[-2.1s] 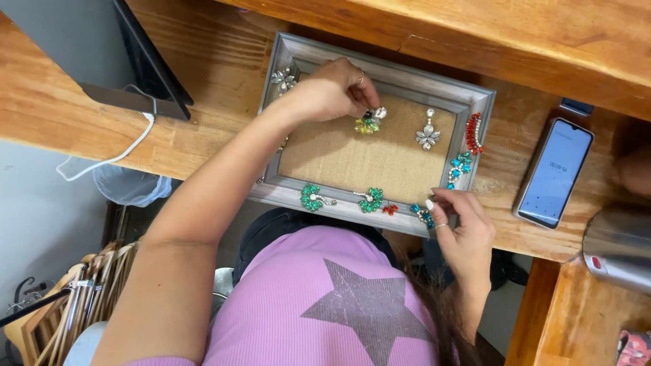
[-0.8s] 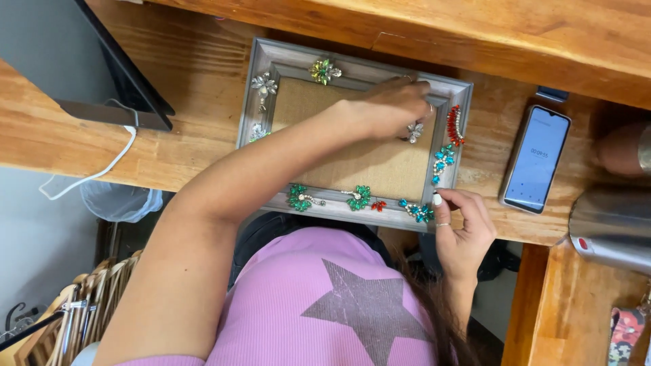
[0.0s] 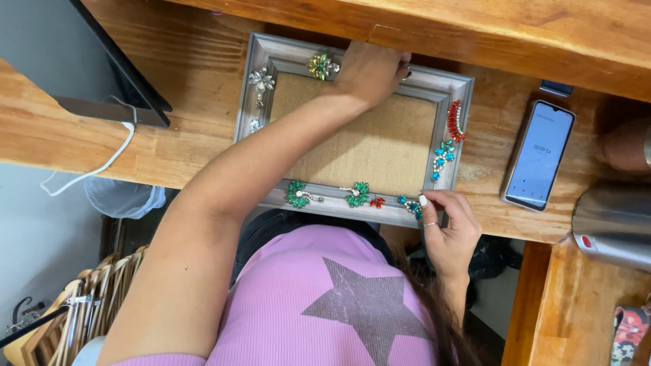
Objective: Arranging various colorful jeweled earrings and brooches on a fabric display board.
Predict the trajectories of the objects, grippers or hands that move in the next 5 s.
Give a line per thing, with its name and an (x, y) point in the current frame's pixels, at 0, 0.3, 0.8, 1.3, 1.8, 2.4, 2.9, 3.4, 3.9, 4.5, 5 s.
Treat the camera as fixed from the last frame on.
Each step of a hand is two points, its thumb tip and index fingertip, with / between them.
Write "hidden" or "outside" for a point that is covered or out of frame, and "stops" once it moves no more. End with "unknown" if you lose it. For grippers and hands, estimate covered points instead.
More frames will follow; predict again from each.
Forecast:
teal jeweled drop earring: (411, 206) (411, 206) (411, 206) (411, 206) (414, 204) (398, 185) (401, 172) stops
green fan earring: (356, 194) (356, 194) (356, 194) (356, 194) (356, 194) (360, 190) (366, 187) (372, 168) stops
green fan earring: (298, 194) (298, 194) (298, 194) (298, 194) (298, 194) (298, 194) (298, 194) (298, 194) (298, 194) (308, 196) (325, 189)
left hand: (409, 69)/(402, 71) (404, 67)/(402, 63) (410, 78)/(404, 68) (313, 106)/(297, 109) (314, 180)/(313, 154) (357, 198)/(355, 178) (361, 188)/(364, 181) (383, 163)/(387, 162) (375, 156)/(383, 147) (314, 210)/(307, 186) (321, 189)/(318, 183)
right hand: (425, 199)/(424, 195) (422, 199)/(420, 193) (419, 199)/(417, 194) (462, 191)/(465, 187) (399, 204)/(406, 194) (400, 169)/(409, 169) (412, 160)/(416, 156) (432, 178)/(436, 171) (425, 183)/(428, 179) (384, 188)/(383, 186) (384, 194)/(385, 192)

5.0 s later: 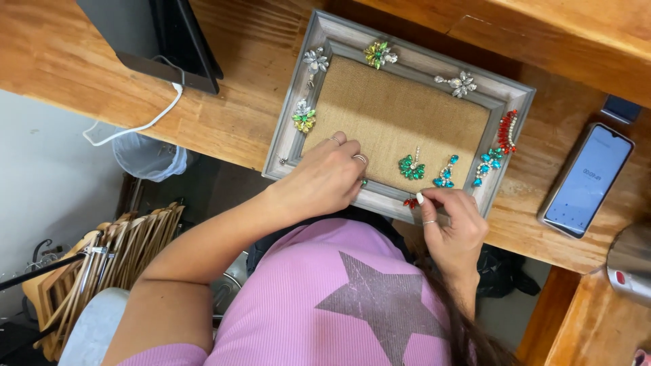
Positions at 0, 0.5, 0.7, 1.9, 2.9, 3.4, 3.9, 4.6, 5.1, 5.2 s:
green fan earring: (362, 182) (390, 152) (389, 151) (379, 158) stops
yellow-green jeweled earring: (304, 117) (304, 117) (304, 117) (304, 117) (304, 130) (346, 148) (350, 140) stops
left hand: (357, 181)/(354, 175) (385, 137)/(383, 135) (386, 136)/(388, 120) (310, 126)/(316, 106) (297, 132)/(303, 124) (343, 146)/(354, 133) (343, 137)/(362, 125) (312, 161)/(318, 140) (333, 177)/(335, 165) (333, 177)/(335, 165)
right hand: (422, 196)/(424, 195) (427, 196)/(427, 197) (429, 198)/(428, 198) (422, 201)/(422, 200) (423, 207)/(422, 207) (452, 202)/(452, 204) (461, 195)/(460, 197) (497, 173)/(506, 172) (474, 168)/(501, 159) (483, 168)/(512, 148)

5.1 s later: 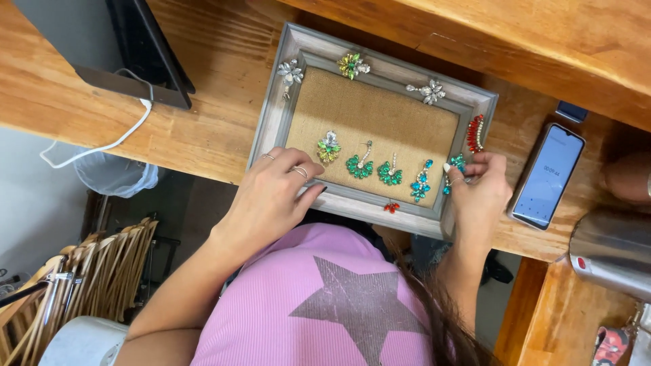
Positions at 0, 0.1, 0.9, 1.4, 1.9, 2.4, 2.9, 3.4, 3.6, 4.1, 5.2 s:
yellow-green jeweled earring: (352, 66) (352, 66) (352, 66) (352, 66) (352, 66) (352, 66) (352, 66) (355, 66) (359, 66) (372, 106) (360, 106)
silver flower drop earring: (429, 91) (429, 91) (429, 91) (429, 91) (437, 89) (413, 114) stops
teal jeweled drop earring: (454, 169) (459, 169) (433, 132) (435, 142) stops
curved red jeweled ear cuff: (475, 133) (475, 133) (475, 133) (475, 133) (475, 133) (475, 133) (475, 133) (475, 133) (475, 133) (475, 133) (387, 135)
left hand: (318, 186)/(320, 175) (318, 186)/(320, 175) (317, 196)/(319, 181) (318, 195)/(320, 178) (308, 191)/(308, 177) (314, 192)/(315, 177) (309, 177)/(308, 164) (351, 68)/(351, 45) (352, 67)/(356, 59) (366, 112)/(376, 94) (273, 75)/(273, 55)
right hand: (451, 170)/(475, 160) (459, 169)/(484, 149) (444, 138)/(448, 132) (455, 140)/(457, 135) (433, 100)/(442, 84) (422, 110)/(412, 99) (412, 120)/(411, 103) (446, 144)/(448, 117) (466, 163)/(470, 145) (485, 134)/(487, 128) (400, 130)/(400, 126)

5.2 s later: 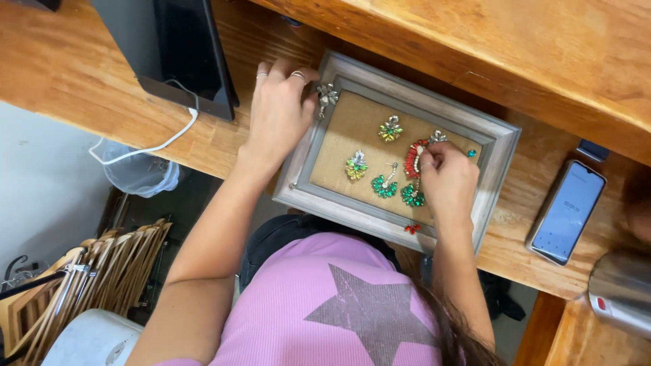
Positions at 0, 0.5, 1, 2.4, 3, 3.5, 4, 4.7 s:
silver flower drop earring: (327, 97) (328, 99) (357, 117) (364, 111) stops
small red jeweled earring: (412, 229) (412, 229) (412, 229) (413, 229) (427, 220) (440, 211) (433, 190) (432, 189)
left hand: (314, 95)/(318, 78) (322, 110)/(321, 85) (358, 119)/(357, 99) (292, 190)/(293, 184) (325, 170)/(325, 170) (341, 164)/(345, 159) (364, 195)/(372, 170) (362, 199)/(366, 172)
right hand: (427, 154)/(426, 151) (439, 193)/(440, 189) (431, 199)/(431, 197) (410, 234)/(412, 226) (408, 226)/(412, 227) (447, 217)/(448, 212) (441, 192)/(444, 188) (443, 190)/(444, 187)

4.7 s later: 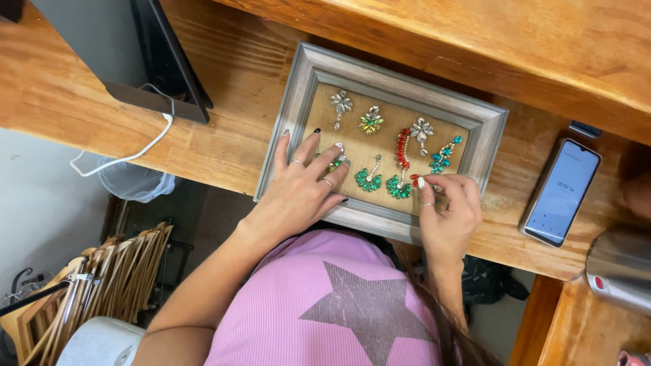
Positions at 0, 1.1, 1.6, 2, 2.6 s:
left hand: (344, 197)/(345, 168) (370, 218)/(377, 192) (361, 219)/(353, 176) (360, 218)/(352, 176) (349, 209)/(347, 176)
right hand: (425, 181)/(426, 178) (374, 213)/(390, 193) (384, 210)/(396, 192) (370, 218)/(388, 187) (355, 232)/(365, 194)

